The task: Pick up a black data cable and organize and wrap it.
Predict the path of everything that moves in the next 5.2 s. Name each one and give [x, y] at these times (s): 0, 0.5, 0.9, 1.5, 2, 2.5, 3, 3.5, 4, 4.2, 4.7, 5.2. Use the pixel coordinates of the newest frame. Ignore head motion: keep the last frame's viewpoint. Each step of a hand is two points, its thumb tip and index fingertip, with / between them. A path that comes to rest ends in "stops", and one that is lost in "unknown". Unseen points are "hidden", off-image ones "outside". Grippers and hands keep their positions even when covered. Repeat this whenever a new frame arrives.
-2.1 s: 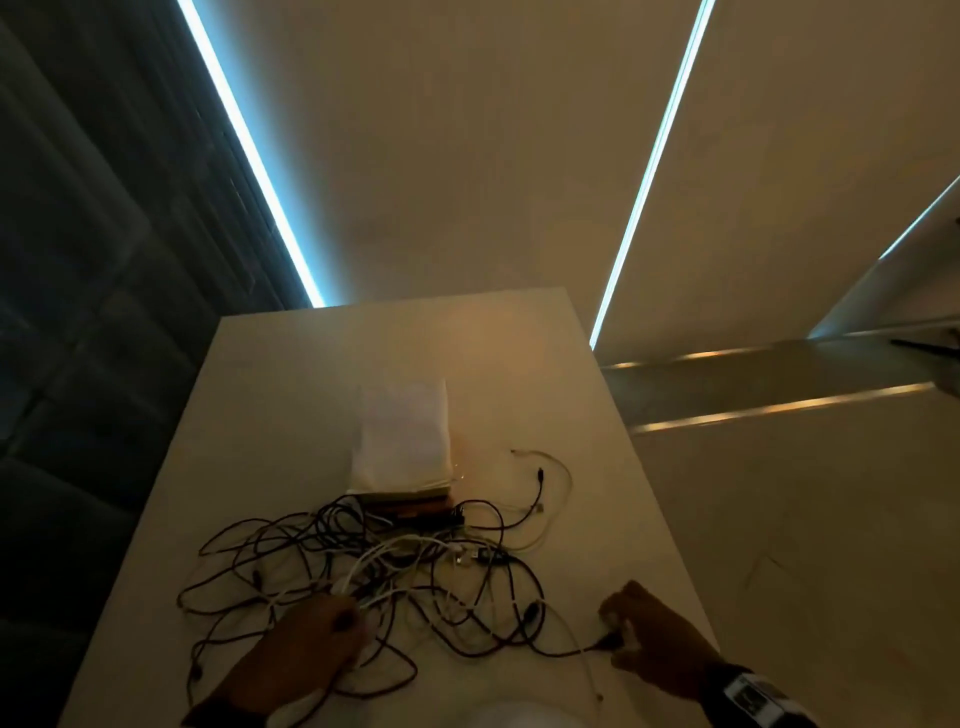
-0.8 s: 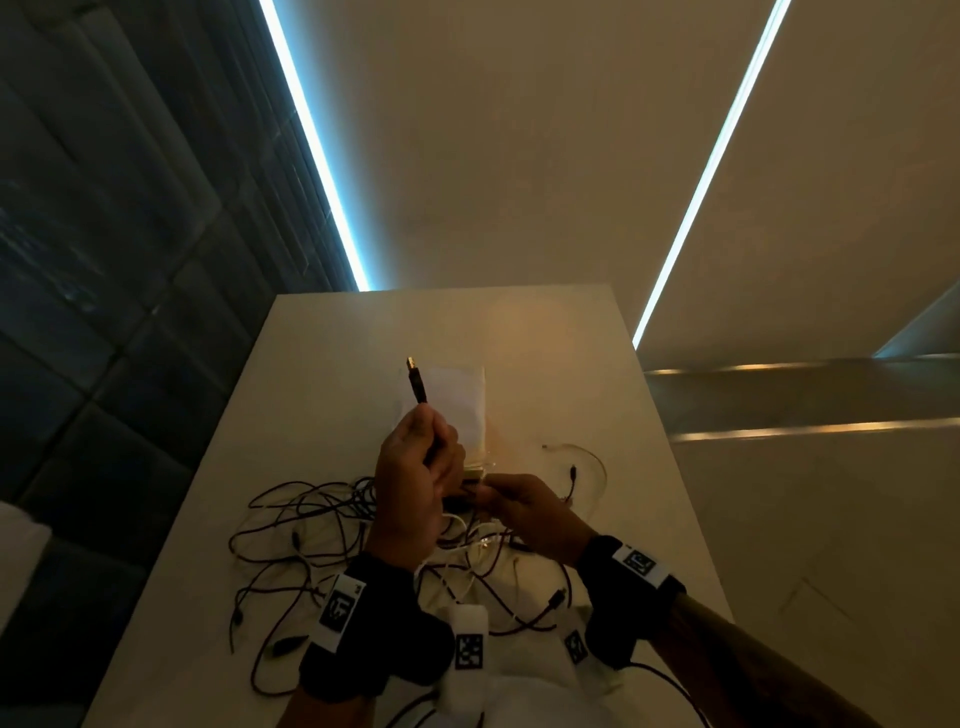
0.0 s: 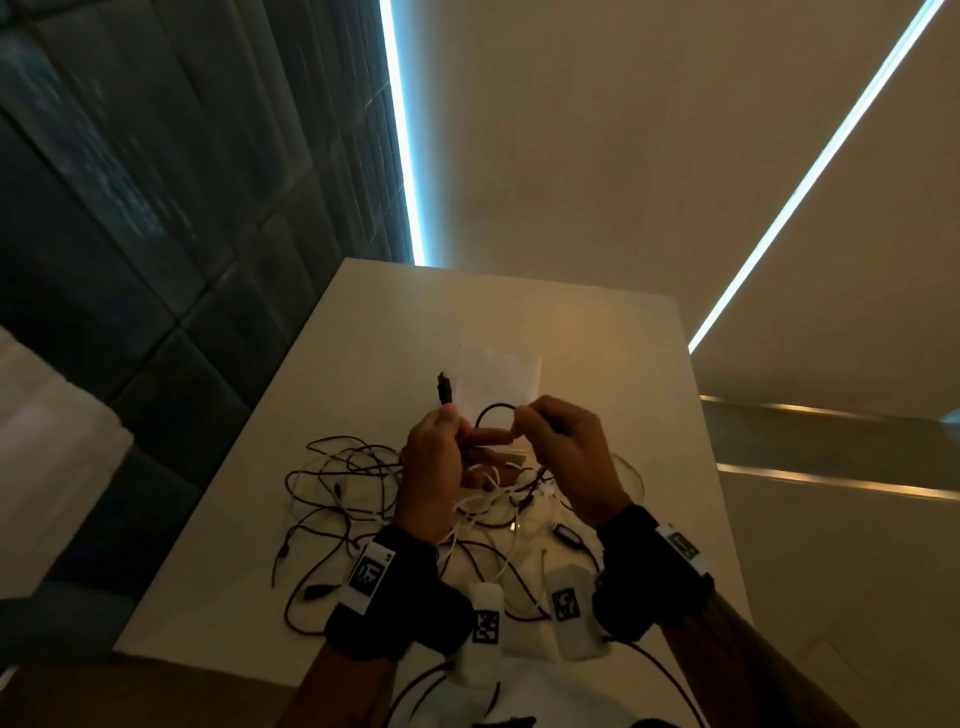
black data cable with slim plug: [483, 417] [477, 441] [448, 444] [436, 426] [446, 431] [443, 442] [427, 439] [430, 433] [442, 446] [426, 442] [435, 420] [445, 415]
left hand: [452, 405]/[472, 434] [468, 386]/[479, 415] [435, 374]/[448, 400] [397, 374]/[416, 400] [415, 376]/[431, 402] [425, 372]/[434, 402] [406, 362]/[420, 393] [406, 389]/[424, 412] [421, 368]/[431, 402] [392, 354]/[405, 390] [411, 417]/[425, 437] [415, 372]/[425, 398]
right hand: [521, 409]/[516, 435] [504, 467]/[492, 481] [493, 475]/[497, 500] [496, 440]/[486, 455] [465, 447]/[467, 475] [468, 472]/[472, 498] [487, 457]/[481, 478] [457, 441]/[448, 459] [459, 475]/[463, 505] [469, 488]/[470, 512] [463, 419]/[456, 437] [467, 469]/[462, 489]

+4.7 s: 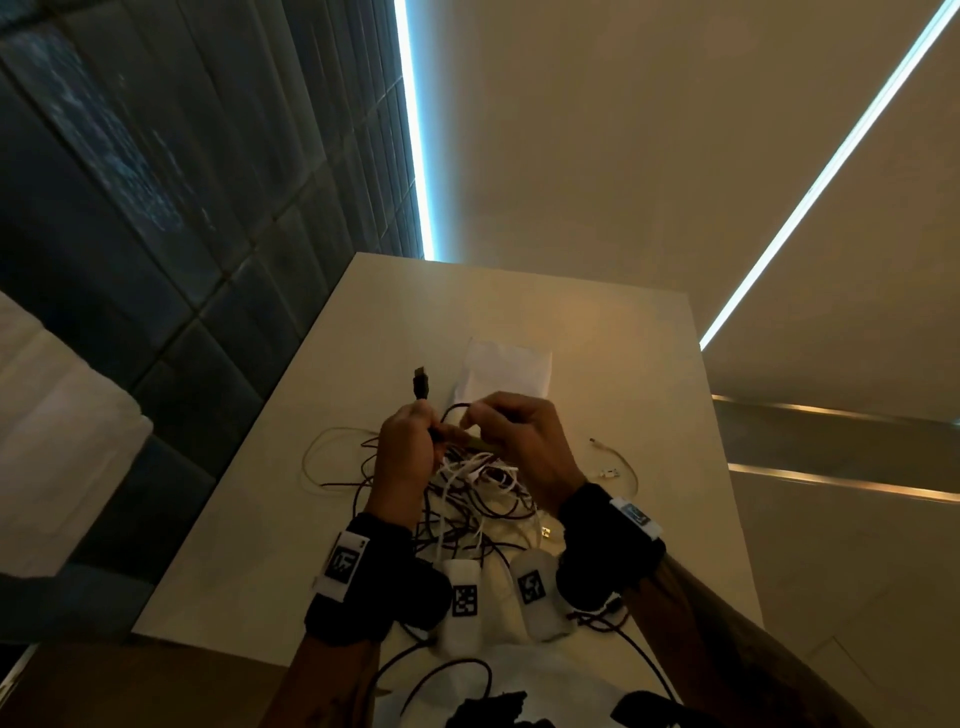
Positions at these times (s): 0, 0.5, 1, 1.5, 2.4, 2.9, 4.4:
black data cable with slim plug: [449, 411] [459, 406] [463, 405] [446, 422] [452, 395] [430, 379] [442, 382]
left hand: [425, 408]/[438, 428] [430, 363]/[440, 388] [434, 356]/[445, 385] [420, 374]/[433, 394] [418, 352]/[432, 377] [390, 335]/[407, 366] [405, 344]/[423, 370]
right hand: [477, 410]/[470, 428] [480, 460]/[475, 480] [484, 462]/[488, 489] [501, 442]/[493, 457] [492, 466]/[489, 493] [487, 460]/[487, 489] [492, 454]/[491, 475]

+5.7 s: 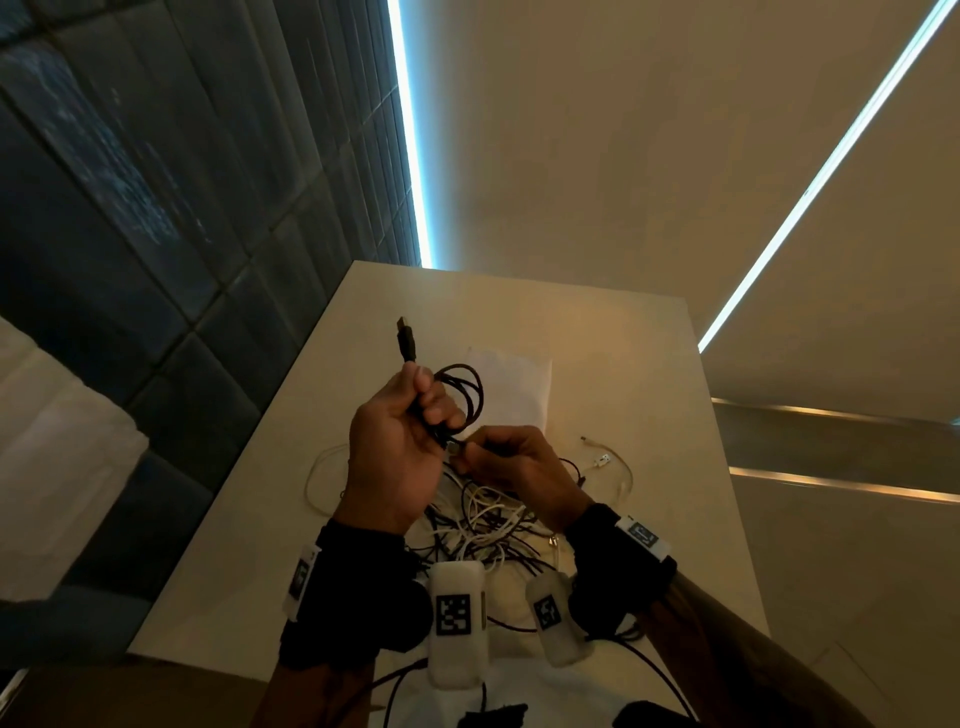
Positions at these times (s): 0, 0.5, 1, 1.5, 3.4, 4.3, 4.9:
black data cable with slim plug: [454, 401] [446, 404] [444, 439] [459, 414] [541, 436] [463, 439] [561, 459]
left hand: [410, 367]/[423, 386] [404, 362]/[422, 385] [417, 395]/[438, 415] [424, 376]/[439, 392] [508, 387]/[522, 412] [430, 371]/[446, 393] [540, 400]/[555, 428]
right hand: [465, 447]/[459, 468] [505, 477]/[504, 500] [517, 445]/[516, 462] [467, 444]/[476, 463] [739, 581]/[720, 601] [796, 684]/outside [583, 514]/[561, 514]

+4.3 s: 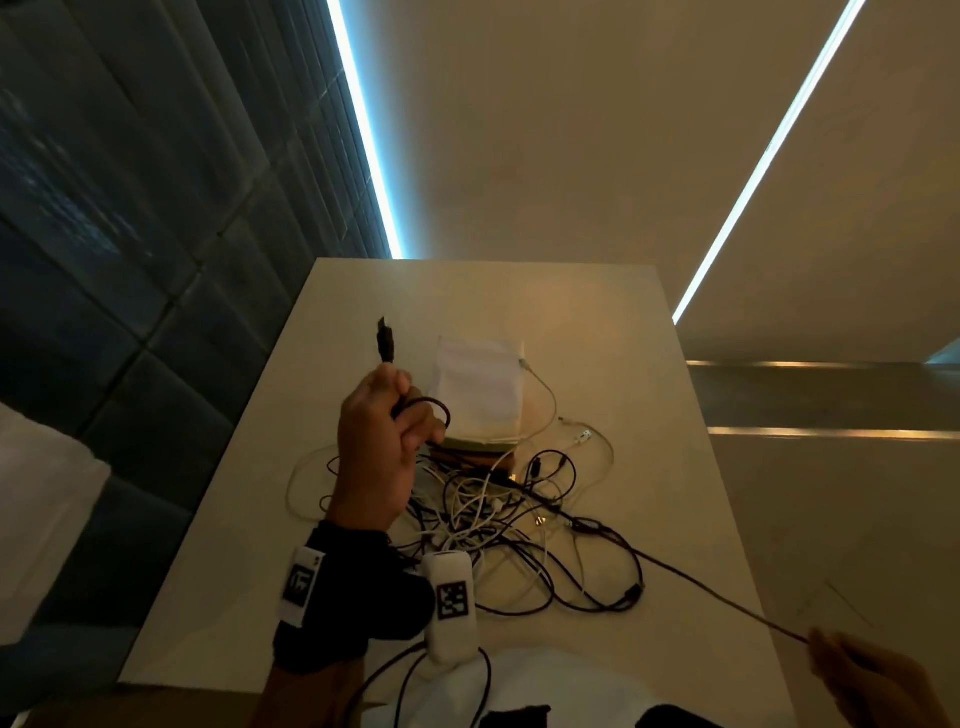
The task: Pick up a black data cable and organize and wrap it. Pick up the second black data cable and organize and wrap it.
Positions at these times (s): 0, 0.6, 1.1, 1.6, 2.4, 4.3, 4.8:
black data cable with slim plug: [435, 432] [530, 444] [468, 466] [480, 456] [506, 461] [424, 417] [444, 419]
left hand: [389, 368]/[406, 389] [503, 387]/[520, 413] [385, 371]/[408, 392] [457, 377]/[465, 398] [465, 410]/[467, 425] [392, 342]/[410, 358] [431, 374]/[454, 388]
right hand: [781, 635]/[797, 678] [555, 497]/[536, 498] [768, 601]/[769, 638] [730, 581]/[697, 574] [674, 488]/[669, 520] [690, 569]/[673, 571] [587, 513]/[600, 507]

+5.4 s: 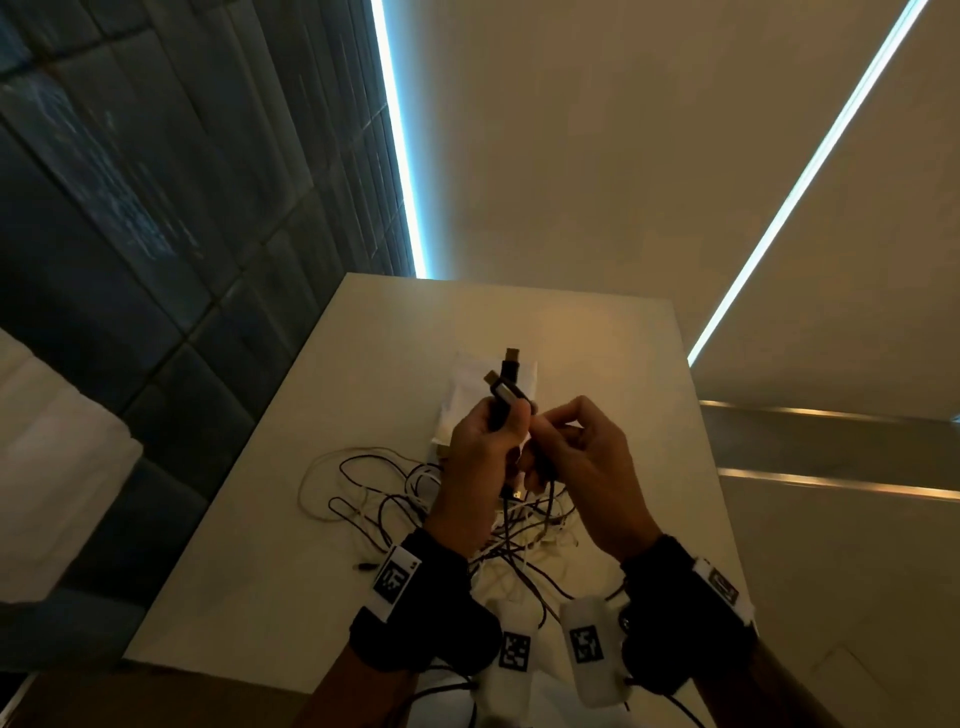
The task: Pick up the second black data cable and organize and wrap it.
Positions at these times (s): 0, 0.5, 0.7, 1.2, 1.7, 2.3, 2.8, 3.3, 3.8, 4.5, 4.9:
black data cable with slim plug: [507, 465] [484, 477] [464, 464] [425, 453] [436, 468] [439, 471] [424, 460] [432, 472] [439, 473] [410, 461] [415, 474]
black data cable with thick plug: [546, 477] [497, 445] [483, 462] [467, 470] [478, 393] [462, 463] [460, 472] [456, 392] [453, 430] [424, 426] [428, 380]
left hand: [524, 397]/[536, 408] [470, 382]/[497, 418] [438, 367]/[468, 401] [400, 365]/[427, 391] [416, 377]/[439, 403] [422, 368]/[442, 399] [396, 372]/[417, 391] [415, 394]/[434, 414] [416, 374]/[433, 397] [377, 371]/[396, 393] [388, 390]/[412, 406]
right hand: [540, 420]/[540, 428] [510, 442]/[499, 457] [499, 464]/[497, 490] [512, 501]/[511, 521] [511, 408]/[514, 422] [497, 472]/[496, 504] [509, 501]/[506, 519] [495, 419]/[490, 430] [478, 469]/[484, 502] [498, 492]/[500, 515] [465, 400]/[467, 413]

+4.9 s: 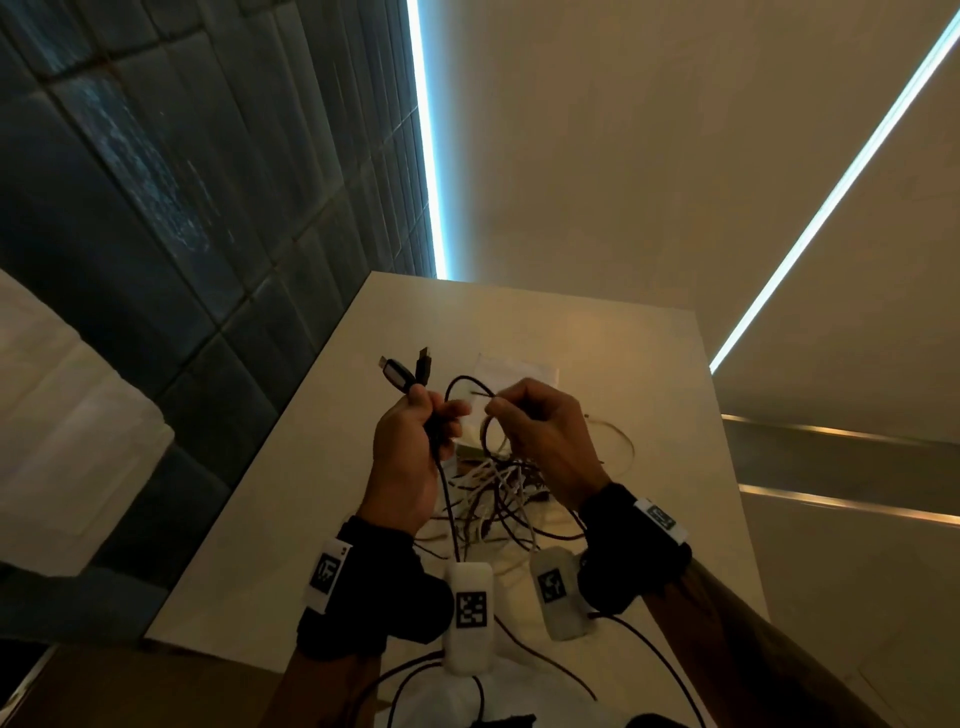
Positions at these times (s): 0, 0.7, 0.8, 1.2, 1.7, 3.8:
black data cable with slim plug: [441, 473] [457, 460] [451, 457] [424, 443] [432, 479] [528, 462]
black data cable with thick plug: [465, 380] [466, 426] [461, 426] [441, 410] [468, 378] [539, 470]
left hand: [417, 388]/[442, 405] [422, 368]/[445, 392] [420, 368]/[442, 392] [392, 348]/[413, 374] [412, 383]/[436, 403] [517, 378]/[526, 402]
right hand: [493, 402]/[494, 415] [491, 463]/[498, 495] [488, 465]/[496, 499] [500, 480]/[505, 513] [493, 403]/[489, 427] [768, 605]/[730, 583]

